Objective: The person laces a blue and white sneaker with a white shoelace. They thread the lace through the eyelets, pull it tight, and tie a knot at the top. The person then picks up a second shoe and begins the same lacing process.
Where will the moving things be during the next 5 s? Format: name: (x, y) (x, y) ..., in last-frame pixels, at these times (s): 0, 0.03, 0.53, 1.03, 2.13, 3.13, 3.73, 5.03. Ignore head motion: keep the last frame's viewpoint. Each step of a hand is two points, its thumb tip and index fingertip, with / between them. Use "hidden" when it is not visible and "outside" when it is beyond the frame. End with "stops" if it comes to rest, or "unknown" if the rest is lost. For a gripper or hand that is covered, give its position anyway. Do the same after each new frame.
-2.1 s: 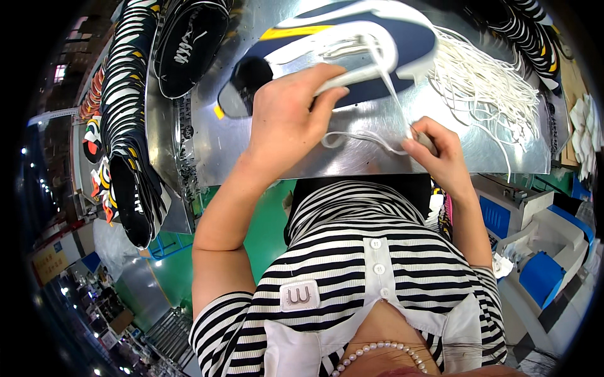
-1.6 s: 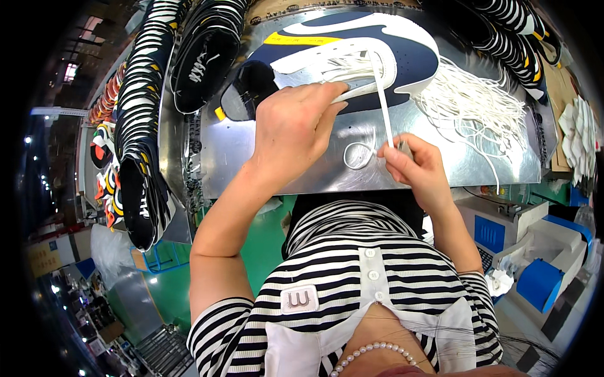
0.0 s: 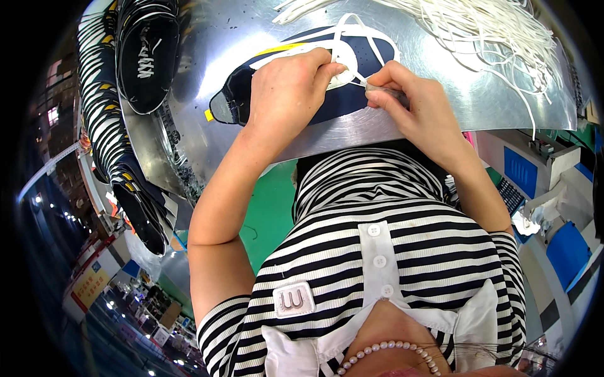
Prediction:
blue and white sneaker upper: (307, 75) (307, 75) (309, 77) (296, 69) (335, 71) (311, 66) (319, 76) (322, 72)
white shoelace: (342, 33) (342, 32) (351, 36) (349, 119) (241, 70) (350, 72) (373, 99) (359, 57)
lacing awl with wrapped handle: (396, 96) (397, 96) (402, 68) (407, 38) (455, 50) (389, 45) (385, 72) (379, 34)
left hand: (343, 67)/(320, 71) (343, 67)/(320, 71) (335, 86)/(337, 71) (335, 89)/(333, 86) (116, 132)/(113, 133) (308, 53)/(295, 57) (349, 66)/(340, 71) (342, 62)/(335, 45)
right hand: (372, 93)/(376, 88) (371, 93)/(376, 87) (356, 87)/(360, 76) (368, 47)/(387, 20) (428, 52)/(427, 39) (362, 49)/(361, 40) (362, 77)/(371, 55) (365, 36)/(362, 23)

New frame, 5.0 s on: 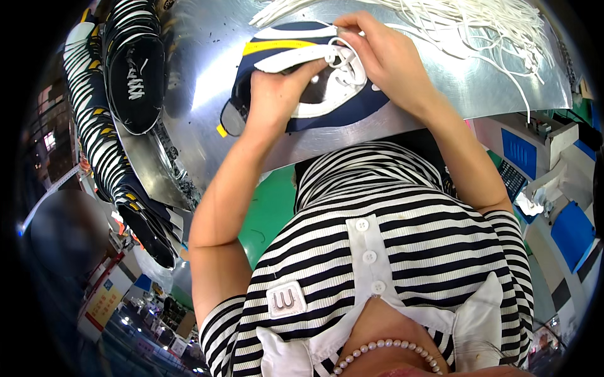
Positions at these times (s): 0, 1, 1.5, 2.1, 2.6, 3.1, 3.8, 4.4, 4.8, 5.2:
blue and white sneaker upper: (307, 77) (307, 83) (309, 84) (306, 77) (309, 85) (304, 89) (310, 87) (309, 98) (316, 103) (306, 110)
white shoelace: (342, 58) (295, 53) (343, 64) (338, 70) (332, 72) (335, 86) (333, 79) (343, 115) (338, 92) (333, 107)
lacing awl with wrapped handle: (360, 33) (372, 34) (379, 35) (382, 103) (381, 87) (380, 67) (361, 84) (348, 96) (356, 39) (345, 60)
left hand: (325, 65)/(317, 48) (88, 150)/(87, 144) (324, 100)/(317, 96) (330, 97)/(309, 86) (334, 107)/(319, 91) (330, 108)/(308, 94) (336, 115)/(334, 101) (338, 128)/(329, 124) (343, 132)/(313, 95) (323, 94)/(297, 79)
right hand: (345, 36)/(341, 23) (354, 25)/(356, 14) (374, 45)/(368, 29) (359, 100)/(360, 95) (337, 97)/(339, 85) (357, 82)/(357, 67) (344, 99)/(342, 104) (341, 105)/(331, 90) (340, 50)/(336, 31) (328, 72)/(324, 57)

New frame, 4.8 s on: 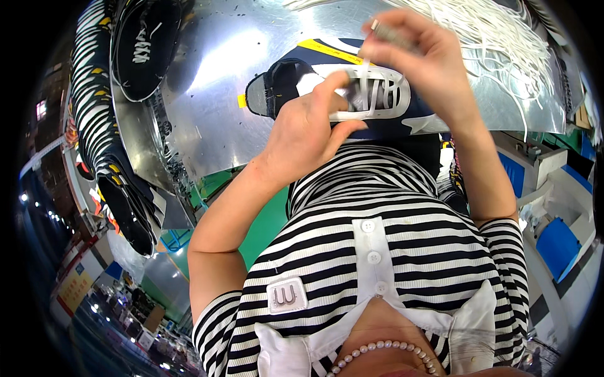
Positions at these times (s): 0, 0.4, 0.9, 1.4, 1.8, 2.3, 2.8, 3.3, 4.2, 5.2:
blue and white sneaker upper: (342, 90) (328, 96) (325, 92) (337, 77) (355, 59) (343, 38) (331, 58) (319, 65) (322, 73) (334, 83)
white shoelace: (368, 83) (357, 97) (358, 97) (363, 77) (393, 59) (382, 39) (373, 55) (363, 58) (354, 64) (371, 100)
lacing awl with wrapped handle: (394, 37) (377, 55) (390, 58) (402, 62) (407, 65) (413, 69) (413, 47) (389, 51) hidden hidden
left hand: (362, 124)/(343, 81) (348, 84)/(323, 65) (344, 93)/(326, 66) (326, 69)/(308, 50) (375, 86)/(364, 60) (369, 80)/(365, 66) (354, 86)/(345, 61) (359, 82)/(338, 68) (355, 100)/(343, 87) (345, 112)/(344, 106)
right hand: (379, 43)/(376, 25) (360, 62)/(356, 48) (367, 84)/(376, 77) (397, 70)/(390, 44) (404, 138)/(400, 123) (387, 77)/(382, 76) (385, 52)/(385, 44) (364, 46)/(369, 37) (366, 90)/(372, 97) outside

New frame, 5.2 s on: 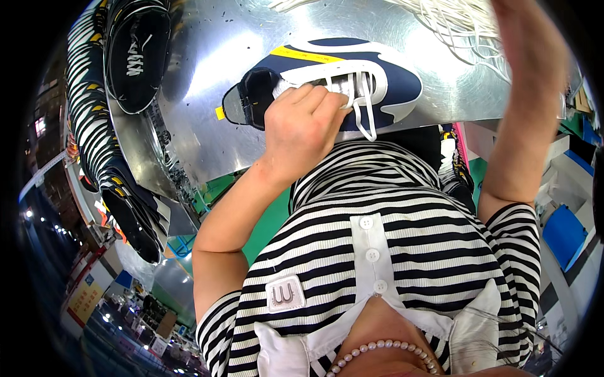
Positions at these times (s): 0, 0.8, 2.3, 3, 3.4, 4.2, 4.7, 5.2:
blue and white sneaker upper: (326, 83) (326, 88) (310, 88) (318, 88) (326, 76) (318, 70) (321, 70) (322, 64)
white shoelace: (361, 99) (365, 88) (341, 96) (348, 93) (345, 76) (346, 69) (348, 63) (346, 59)
lacing awl with wrapped handle: hidden hidden hidden (396, 59) (386, 105) (378, 88) (385, 82) hidden
left hand: (339, 111)/(337, 105) (345, 115)/(342, 100) (330, 83)/(312, 54) (335, 93)/(311, 48) (327, 63)/(307, 43) (325, 95)/(315, 82) (339, 89)/(319, 75) (345, 95)/(340, 78)

